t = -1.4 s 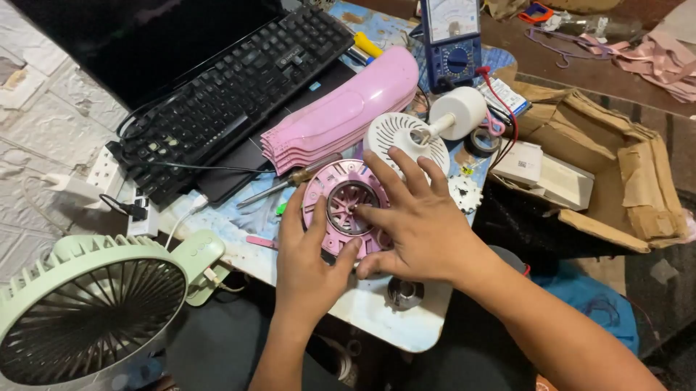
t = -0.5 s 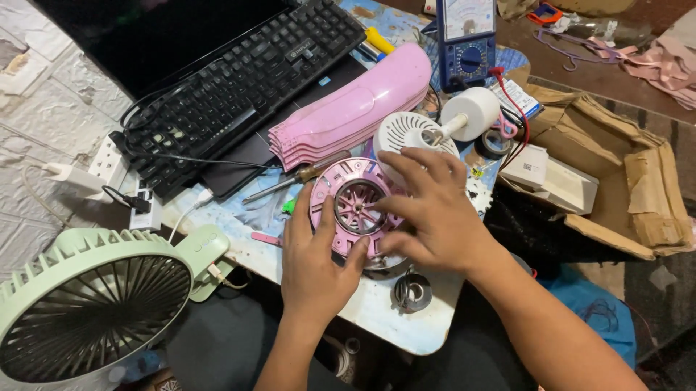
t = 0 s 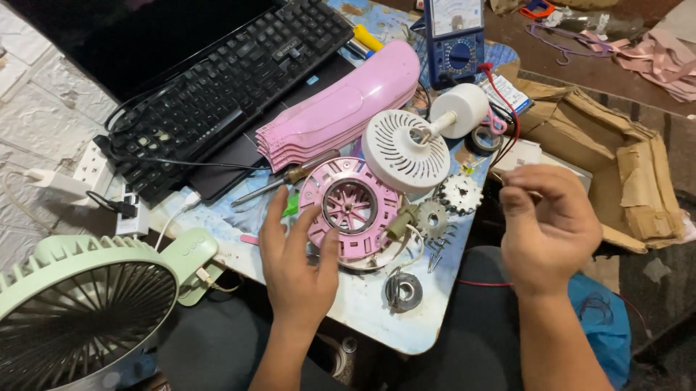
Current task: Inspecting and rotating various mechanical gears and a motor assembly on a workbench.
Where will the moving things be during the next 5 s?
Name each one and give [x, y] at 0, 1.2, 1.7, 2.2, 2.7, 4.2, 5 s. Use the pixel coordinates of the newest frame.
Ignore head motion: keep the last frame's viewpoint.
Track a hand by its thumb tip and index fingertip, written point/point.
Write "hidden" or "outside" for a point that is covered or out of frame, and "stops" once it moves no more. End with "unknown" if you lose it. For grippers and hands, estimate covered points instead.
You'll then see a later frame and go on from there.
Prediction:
toothed metal plate with large round hole: [432, 219] [432, 219] [432, 219] [432, 219] [433, 219] [461, 213] [467, 295]
left hand: [333, 231]/[321, 209] [337, 256]/[328, 247] [421, 312]/[386, 272] [414, 310]/[392, 275] [417, 311]/[396, 278] [417, 312]/[399, 263] [422, 317]/[407, 269]
right hand: [508, 182]/[513, 183] [486, 205]/[485, 215] [497, 204]/[490, 201] [458, 229]/[452, 220] [435, 245]/[437, 238] [491, 229]/[487, 228] [500, 295]/[468, 288]

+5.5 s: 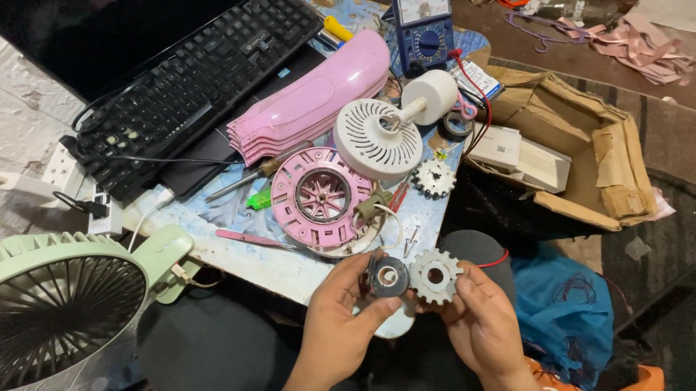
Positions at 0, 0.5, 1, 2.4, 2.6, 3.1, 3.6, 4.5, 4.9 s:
black motor coil spool: [388, 277] [385, 271] [383, 269] [378, 264] [377, 262] [386, 265] [403, 281] [397, 276] [397, 277]
toothed metal plate with large round hole: [435, 276] [430, 273] [430, 274] [432, 277] [436, 271] [419, 290] [420, 298] [413, 296] [415, 293]
left hand: [397, 299]/[380, 253] [392, 288]/[380, 246] [390, 290]/[375, 245] [362, 267]/[386, 254] [360, 266]/[383, 252] [374, 270]/[392, 251] [403, 302]/[398, 259] [394, 290]/[394, 253] [395, 297]/[395, 252]
right hand: [462, 277]/[439, 269] [459, 274]/[431, 268] [459, 281]/[445, 277] [455, 292]/[442, 279] [454, 289]/[444, 266] [430, 293]/[430, 254] [419, 290]/[421, 267] [437, 298]/[423, 262] [439, 295]/[421, 257]

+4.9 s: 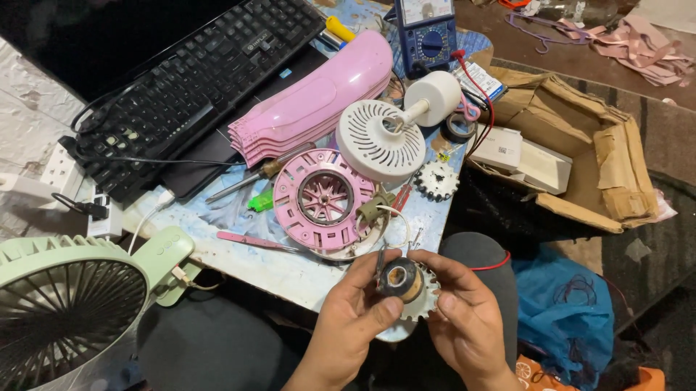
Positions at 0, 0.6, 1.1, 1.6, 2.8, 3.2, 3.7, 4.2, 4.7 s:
toothed metal plate with large round hole: [419, 295] [423, 294] [424, 298] [422, 296] [405, 295] [402, 300] [402, 298] [399, 294] [398, 293]
left hand: [399, 299]/[398, 253] [406, 307]/[401, 252] [407, 302]/[403, 258] [405, 303]/[406, 252] [384, 305]/[405, 263] [390, 307]/[406, 266] [390, 309]/[407, 268] [387, 306]/[405, 265] [384, 300]/[404, 267]
right hand: [443, 297]/[425, 258] [442, 293]/[429, 257] [447, 289]/[426, 259] [444, 287]/[428, 259] [393, 337]/[425, 282] [390, 343]/[423, 286] [388, 345]/[422, 284] [394, 333]/[414, 289] [396, 327]/[413, 286]

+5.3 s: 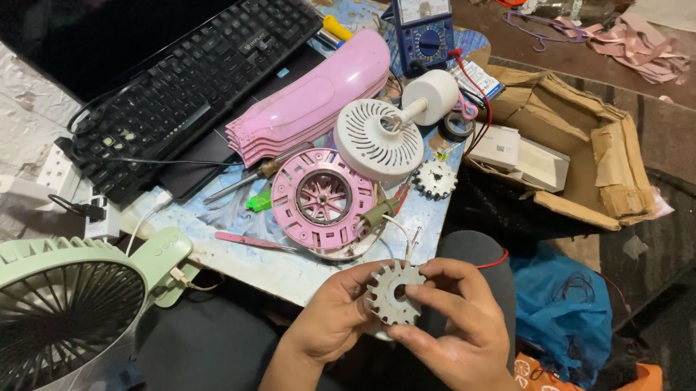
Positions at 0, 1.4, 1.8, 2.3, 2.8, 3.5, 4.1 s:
black motor coil spool: hidden [414, 265] [411, 265] [420, 257] [432, 254] [450, 251] [482, 242]
toothed metal plate with large round hole: [397, 292] [424, 258] [416, 258] [422, 253] [433, 251] [451, 247] [479, 238]
olive connector with white wires: [377, 213] [382, 219] [394, 231] [400, 228] [404, 235] [410, 235] [414, 231]
left hand: [384, 300]/[399, 265] [400, 278]/[388, 244] [394, 273]/[391, 237] [396, 285]/[392, 235] [403, 280]/[401, 255] [382, 271]/[385, 252] [393, 256]/[384, 242]
right hand: [394, 328]/[409, 286] [424, 286]/[426, 264] [441, 274]/[418, 284] [446, 271]/[427, 262] [450, 274]/[441, 261] [469, 270]/[455, 255] [500, 262]/[482, 248]

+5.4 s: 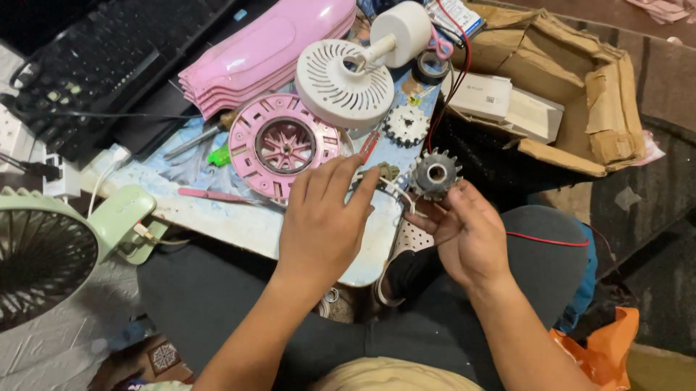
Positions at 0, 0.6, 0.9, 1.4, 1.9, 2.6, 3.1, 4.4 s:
black motor coil spool: [436, 174] [453, 171] [452, 172] [443, 170] [441, 170] [437, 174] [438, 177] [439, 181]
toothed metal plate with large round hole: [435, 172] [453, 169] [452, 170] [443, 168] [442, 168] [436, 172] [438, 175] [442, 176]
toothed metal plate with small notched hole: [407, 124] [407, 124] [407, 124] [407, 124] [407, 124] [425, 119] [366, 109] [404, 176]
left hand: [372, 196]/[374, 169] [364, 195]/[376, 181] [367, 199]/[371, 180] [375, 207]/[376, 176] [401, 147]/[411, 128] [424, 144]/[433, 97] [383, 137]/[375, 66] [418, 205]/[413, 138]
right hand: [456, 192]/[442, 185] [468, 190]/[461, 183] [468, 190]/[461, 183] [459, 190]/[452, 178] [454, 189]/[448, 181] [453, 190]/[446, 183] [454, 193]/[447, 189] [452, 201]/[447, 188]

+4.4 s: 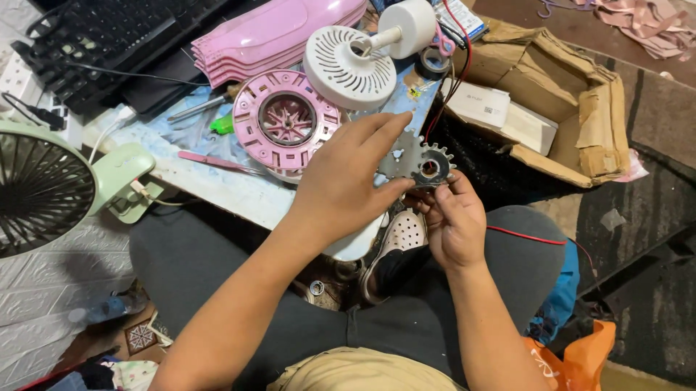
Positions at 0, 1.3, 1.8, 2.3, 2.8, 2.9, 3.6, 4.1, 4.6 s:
black motor coil spool: [431, 168] hidden [416, 176] [418, 178] [424, 176] [424, 177] [413, 183] [419, 190] [424, 191]
toothed metal plate with large round hole: [434, 164] [431, 172] [419, 175] [422, 178] [428, 181] [430, 181] [414, 183] [424, 192] [427, 189]
toothed metal plate with small notched hole: [398, 154] [415, 164] [384, 169] [388, 171] [399, 174] [404, 183] [381, 159] [410, 174] [411, 185]
left hand: [408, 183]/[409, 116] [417, 183]/[421, 130] [393, 193]/[408, 135] [404, 192]/[388, 128] [392, 201]/[410, 135] [390, 207]/[423, 149] [360, 161]/[408, 148] [419, 188]/[425, 158] [414, 186]/[425, 159]
right hand: [442, 188]/[438, 176] [440, 190]/[427, 171] [440, 191]/[424, 174] [442, 188]/[418, 173] [444, 184]/[419, 175] [446, 184]/[421, 176] [444, 184]/[419, 175] [440, 194]/[421, 185] [440, 187]/[419, 176]

